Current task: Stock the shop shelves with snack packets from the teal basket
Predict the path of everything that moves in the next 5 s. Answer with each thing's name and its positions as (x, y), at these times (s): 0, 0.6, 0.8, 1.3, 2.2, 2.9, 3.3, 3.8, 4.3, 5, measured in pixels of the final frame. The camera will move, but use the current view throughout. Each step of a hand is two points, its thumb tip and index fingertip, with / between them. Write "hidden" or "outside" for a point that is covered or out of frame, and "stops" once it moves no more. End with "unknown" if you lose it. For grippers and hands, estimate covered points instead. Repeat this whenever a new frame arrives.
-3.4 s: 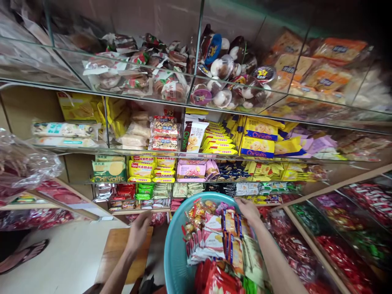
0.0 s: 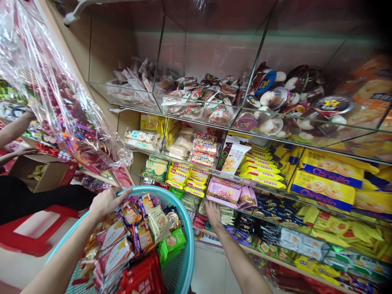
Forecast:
teal plastic basket of snacks: (126, 252) (125, 252) (126, 251) (127, 258) (126, 268) (129, 265) (130, 264) (133, 262) (142, 259) (166, 252)
cream snack packets: hidden hidden (209, 207) (202, 202) (169, 217) (167, 219) (164, 220) (165, 219) (189, 225) (189, 225)
left hand: (130, 190)/(123, 193) (129, 190)/(123, 194) (132, 189)/(125, 194) (130, 191)/(124, 197) (128, 194)/(122, 201) (131, 194)/(126, 198) (136, 193)/(131, 195) (142, 191)/(136, 193) (152, 192)/(146, 192) (176, 190)/(169, 189)
right hand: (209, 206)/(204, 201) (210, 212)/(205, 210) (212, 215)/(207, 209) (193, 207)/(194, 200) (157, 217)/(157, 211) (151, 229)/(157, 216) (157, 243)/(155, 218) (153, 248)/(161, 218) (195, 243)/(203, 223) (255, 253)/(255, 242)

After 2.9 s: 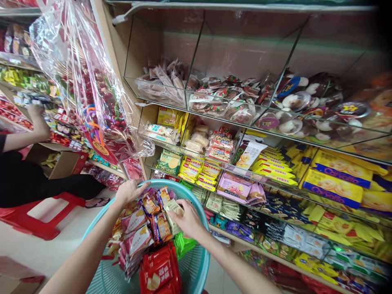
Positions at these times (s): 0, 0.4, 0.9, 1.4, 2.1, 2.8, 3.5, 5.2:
teal plastic basket of snacks: (147, 245) (148, 245) (151, 243) (158, 241) (180, 237) (175, 245) (171, 247) (194, 261)
cream snack packets: (173, 212) (171, 212) (172, 211) (202, 220) stops
left hand: (149, 182)/(142, 186) (154, 182)/(146, 184) (158, 181)/(151, 183) (167, 182)/(160, 182) (190, 182)/(181, 181) (189, 182)/(181, 182) (186, 184)/(178, 183) (196, 201)/(182, 201)
right hand: (170, 213)/(174, 204) (175, 226)/(173, 205) (172, 230)/(179, 205) (212, 227)/(219, 211) (264, 242)/(263, 233) (252, 252)/(245, 247) (246, 258)/(241, 248) (285, 266)/(270, 257)

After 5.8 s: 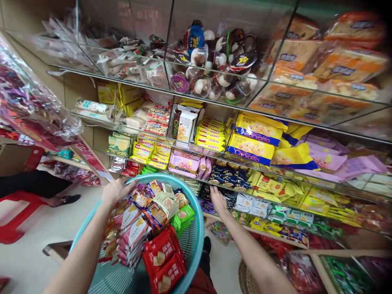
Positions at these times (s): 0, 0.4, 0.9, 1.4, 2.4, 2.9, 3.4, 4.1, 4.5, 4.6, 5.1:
teal plastic basket of snacks: (138, 238) (141, 239) (140, 238) (140, 238) (140, 245) (142, 246) (142, 242) stops
cream snack packets: (166, 203) (166, 203) (166, 203) (166, 203) (166, 203) (166, 203) (166, 203) (163, 199) (163, 201) (162, 202) (153, 211)
small black snack packet: hidden hidden hidden (195, 186) (173, 205) (171, 202) (168, 199) (168, 199) (168, 199) (168, 199) (170, 196)
right hand: (212, 194)/(209, 187) (209, 195)/(210, 191) (214, 195)/(211, 194) (203, 189)/(203, 188) (177, 193)/(177, 192) (169, 191)/(170, 195) (176, 178)/(174, 186) (169, 213)/(164, 206) (165, 208)/(169, 194) (164, 210)/(170, 194) (178, 197)/(181, 182)

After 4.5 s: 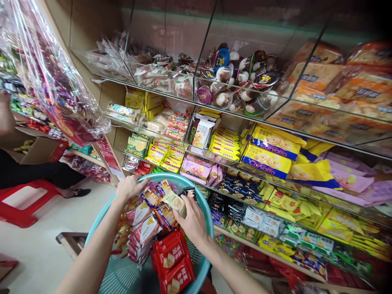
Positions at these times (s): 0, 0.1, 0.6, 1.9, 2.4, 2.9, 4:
cream snack packets: (175, 202) (175, 202) (179, 209) stops
small black snack packet: (189, 194) (189, 194) (188, 196) (172, 184) (145, 201) (134, 194) (120, 207)
left hand: (148, 177)/(142, 183) (148, 178)/(141, 184) (149, 178)/(141, 184) (145, 177)/(140, 182) (140, 174)/(144, 177) unknown
right hand: (176, 210)/(180, 196) (175, 211)/(182, 196) (188, 200)/(192, 186) (177, 188)/(175, 177) (154, 196)/(149, 192) (145, 198)/(147, 188) (138, 202)/(128, 200)

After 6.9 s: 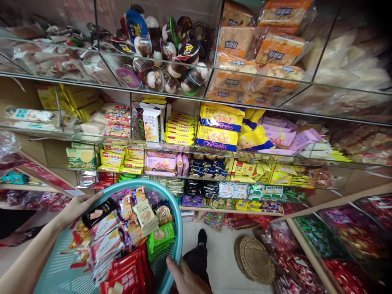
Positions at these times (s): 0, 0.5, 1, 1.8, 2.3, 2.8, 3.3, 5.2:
teal plastic basket of snacks: (113, 245) (123, 239) (126, 240) (130, 238) (128, 240) (128, 247) (128, 249) (125, 239)
small black snack packet: hidden hidden hidden (191, 189) (190, 190) (164, 187) (124, 200) (114, 201)
left hand: (106, 193)/(100, 203) (118, 188)/(112, 196) (119, 182)/(112, 194) (125, 181)/(115, 192) (122, 182)/(114, 194) (121, 180)/(114, 195) (118, 178)/(113, 195) (114, 184)/(112, 195)
right hand: (168, 259)/(164, 257) (194, 210)/(193, 217) (192, 187)/(191, 183) (191, 188)/(192, 184) (194, 190)/(195, 192) (169, 187)/(170, 186) (124, 195)/(124, 197) (206, 187)/(208, 185)

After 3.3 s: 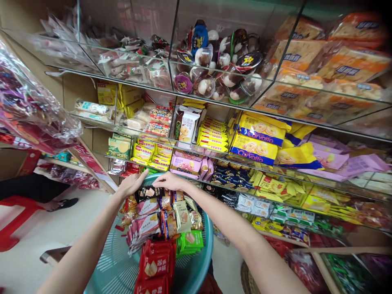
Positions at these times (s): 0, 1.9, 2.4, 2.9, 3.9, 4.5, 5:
teal plastic basket of snacks: (151, 238) (148, 228) (146, 229) (146, 227) (148, 234) (148, 236) (149, 237)
small black snack packet: hidden hidden hidden hidden (208, 199) (207, 211) (195, 205)
right hand: (153, 187)/(152, 188) (224, 195)/(227, 193) (224, 196)/(226, 192) (232, 200)/(224, 189) (213, 195)/(214, 198) (208, 197)/(192, 195) (194, 203)/(194, 201)

